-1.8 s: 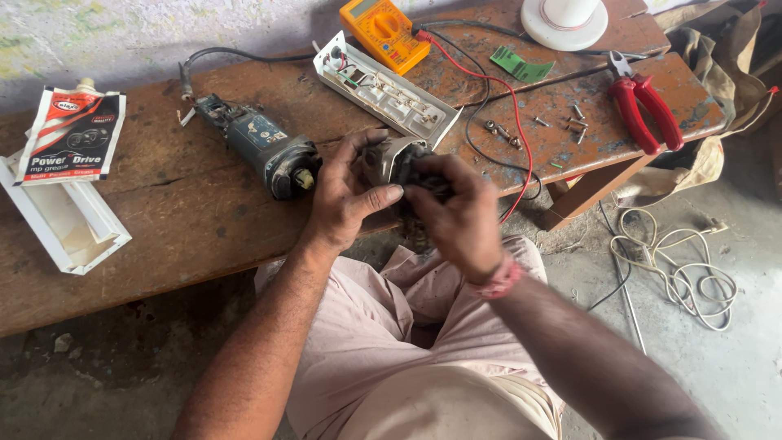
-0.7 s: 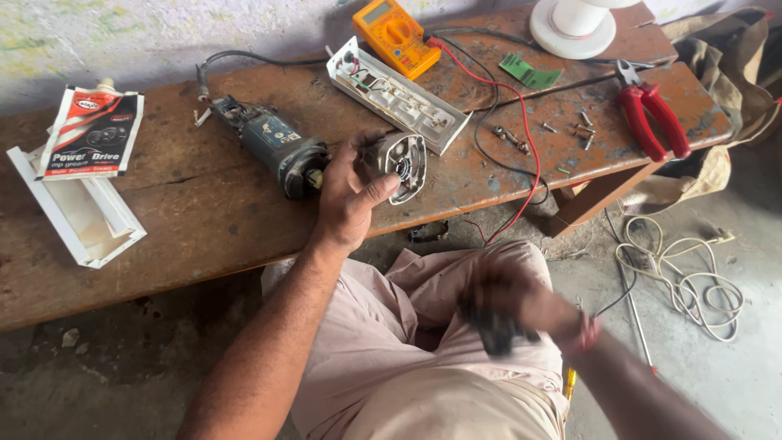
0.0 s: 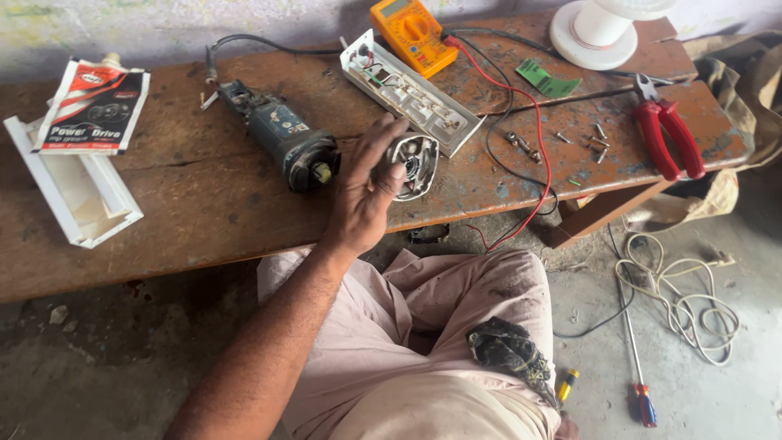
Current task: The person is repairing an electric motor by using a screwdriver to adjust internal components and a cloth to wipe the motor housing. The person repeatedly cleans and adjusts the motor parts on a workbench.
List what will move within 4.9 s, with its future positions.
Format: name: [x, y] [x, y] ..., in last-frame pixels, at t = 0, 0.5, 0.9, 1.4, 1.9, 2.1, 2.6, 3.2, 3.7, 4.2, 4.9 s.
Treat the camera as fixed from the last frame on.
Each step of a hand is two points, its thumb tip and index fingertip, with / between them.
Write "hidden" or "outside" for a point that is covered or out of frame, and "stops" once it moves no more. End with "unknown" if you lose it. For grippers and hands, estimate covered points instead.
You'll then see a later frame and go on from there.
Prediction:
yellow-handled screwdriver: [566, 390] [643, 337] [660, 259] [548, 214] [593, 230] [527, 248] [483, 241] [514, 196] [520, 178] [491, 233] [490, 241]
left hand: [398, 169]/[401, 127] [425, 210]/[402, 125] [421, 205]/[407, 125] [446, 215]/[442, 176] [417, 208]/[399, 163] [430, 221]/[411, 130] [432, 206]/[418, 130] stops
right hand: [521, 399]/[517, 409] [608, 331]/[590, 343] [568, 231]/[570, 220] [491, 202]/[489, 192] [513, 197]/[523, 191] [463, 204]/[469, 203] [436, 195]/[443, 190] [444, 182]/[445, 181] [457, 174]/[462, 179] [436, 192]/[443, 192] [437, 196]/[445, 192]

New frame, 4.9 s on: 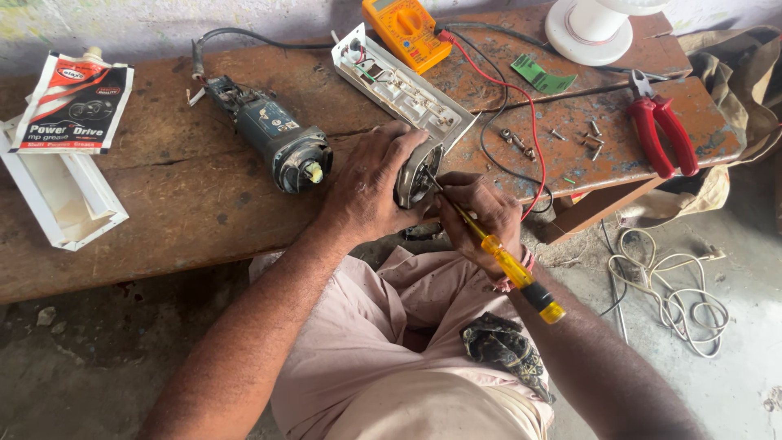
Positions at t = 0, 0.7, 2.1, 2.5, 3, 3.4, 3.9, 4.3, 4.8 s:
dark greasy cloth: [503, 348] [503, 348] [503, 348] [508, 352] [479, 276] [390, 241] [386, 192] [386, 193] [386, 244]
yellow-handled screwdriver: [494, 247] [513, 248] [598, 245] [632, 267] [586, 298] [653, 264] [479, 246] [535, 167] [601, 73]
left hand: [433, 207]/[423, 130] [427, 207]/[423, 130] [453, 248]/[445, 200] [479, 357]/[490, 340] [470, 269]/[469, 251] [376, 224]/[378, 235] [415, 203]/[398, 130] [415, 207]/[397, 137] [391, 263]/[394, 200]
right hand: [438, 197]/[447, 194] [449, 195]/[458, 192] [569, 216]/[554, 220] [585, 239]/[566, 240] [506, 263]/[500, 265] [571, 219]/[566, 222] [436, 200]/[437, 186] [493, 161]/[484, 174] [592, 112]/[610, 104]

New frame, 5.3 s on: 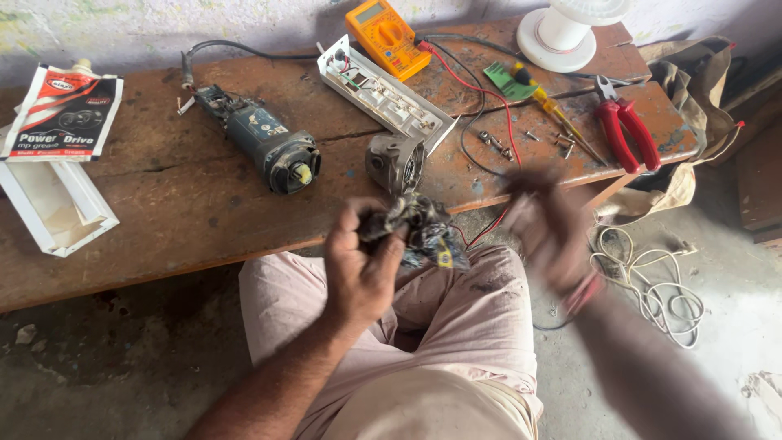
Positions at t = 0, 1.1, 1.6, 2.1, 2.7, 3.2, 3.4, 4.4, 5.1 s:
silver metal gear housing: [396, 163] [382, 151] [394, 165] [395, 162] [399, 165] [397, 161] [388, 158] [399, 159] [392, 159]
dark greasy cloth: [412, 229] [414, 194] [404, 187] [405, 215] [406, 223] [446, 189] [407, 189] [419, 179] [405, 206]
left hand: [406, 231]/[395, 219] [384, 134]/[362, 105] [380, 131]/[385, 118] [386, 134]/[382, 117] [386, 133]/[391, 122] [374, 125]/[385, 117] stops
right hand: [513, 202]/[514, 183] [399, 189]/[401, 170] [403, 193]/[405, 178] [402, 181]/[403, 180] [404, 190]/[402, 185] [448, 183]/[454, 167] [408, 175]/[408, 163] [425, 175]/[426, 162] [421, 199]/[420, 190]

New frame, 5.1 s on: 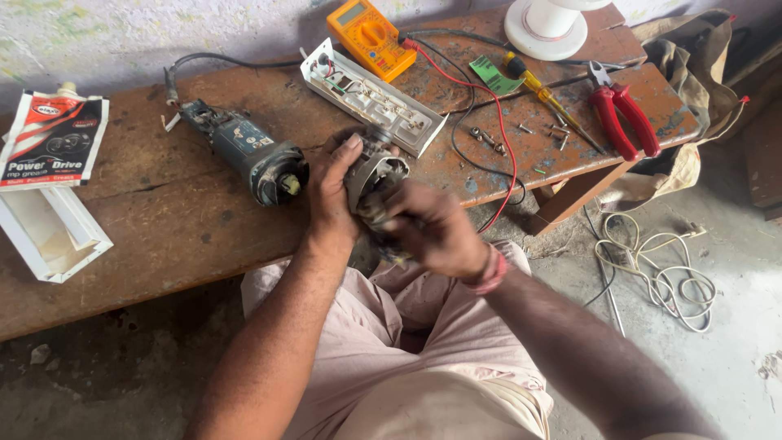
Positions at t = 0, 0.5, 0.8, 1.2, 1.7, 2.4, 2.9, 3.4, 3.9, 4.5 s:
dark greasy cloth: [385, 222] [380, 214] [384, 229] [513, 376] [521, 370] stops
yellow-handled screwdriver: [550, 101] [550, 101] [550, 101] [550, 101] [550, 101] [598, 61] [500, 187] [492, 182] [492, 195] [491, 201]
left hand: [352, 142]/[367, 131] [357, 142]/[370, 130] [358, 146]/[372, 133] [373, 161]/[364, 117] [401, 176]/[379, 130] [396, 188]/[379, 135] [393, 188]/[381, 138] [392, 192]/[382, 145] stops
right hand: [405, 211]/[403, 202] [383, 196]/[389, 176] [387, 209]/[394, 207] [489, 351]/[497, 347] [587, 146]/[584, 131] [581, 126]/[580, 117] [427, 180]/[440, 174] [422, 178]/[436, 182] stops

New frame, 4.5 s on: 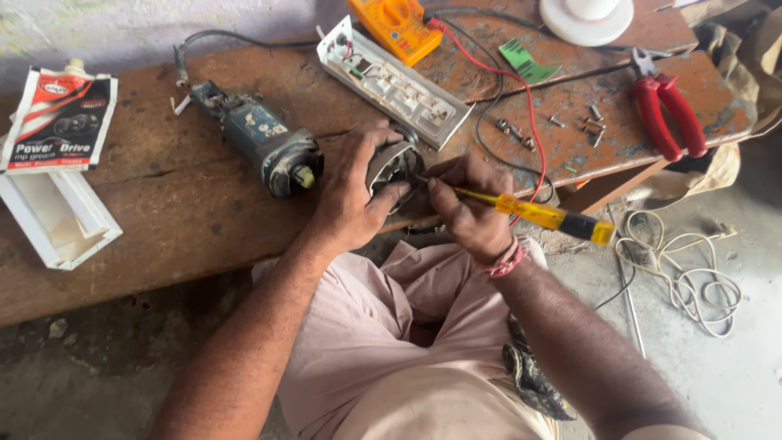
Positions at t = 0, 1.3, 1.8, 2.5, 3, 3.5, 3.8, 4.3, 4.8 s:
yellow-handled screwdriver: [511, 205] [509, 212] [516, 223] [465, 238] [483, 234] [476, 239] [487, 233] [482, 243] [480, 245]
right hand: [432, 180]/[446, 185] [431, 179]/[438, 182] [433, 182]/[448, 181] [421, 172]/[429, 172] [413, 183]/[423, 184] [428, 177]/[435, 177] [428, 178]/[436, 177] [426, 178]/[435, 174] [421, 179]/[432, 178]

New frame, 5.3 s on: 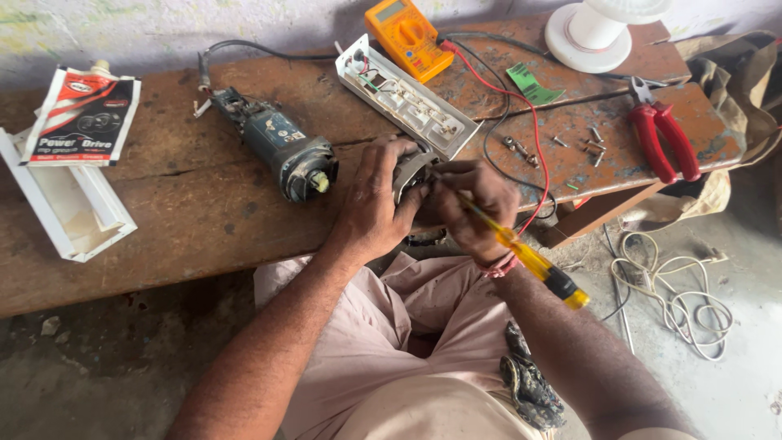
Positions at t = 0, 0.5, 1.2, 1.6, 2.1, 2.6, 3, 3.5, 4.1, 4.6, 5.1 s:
yellow-handled screwdriver: [508, 238] [513, 235] [481, 244] [512, 214] [506, 217] [477, 240] [491, 234] [508, 209] [502, 222] [496, 233] [516, 207]
right hand: [436, 181]/[448, 180] [439, 184]/[450, 181] [426, 178]/[436, 180] [426, 176]/[445, 174] [446, 173]/[444, 176] [439, 181]/[441, 178] [433, 188]/[434, 184] [437, 178]/[434, 181] [450, 176]/[443, 185] [438, 183]/[436, 195] [446, 177]/[438, 189]

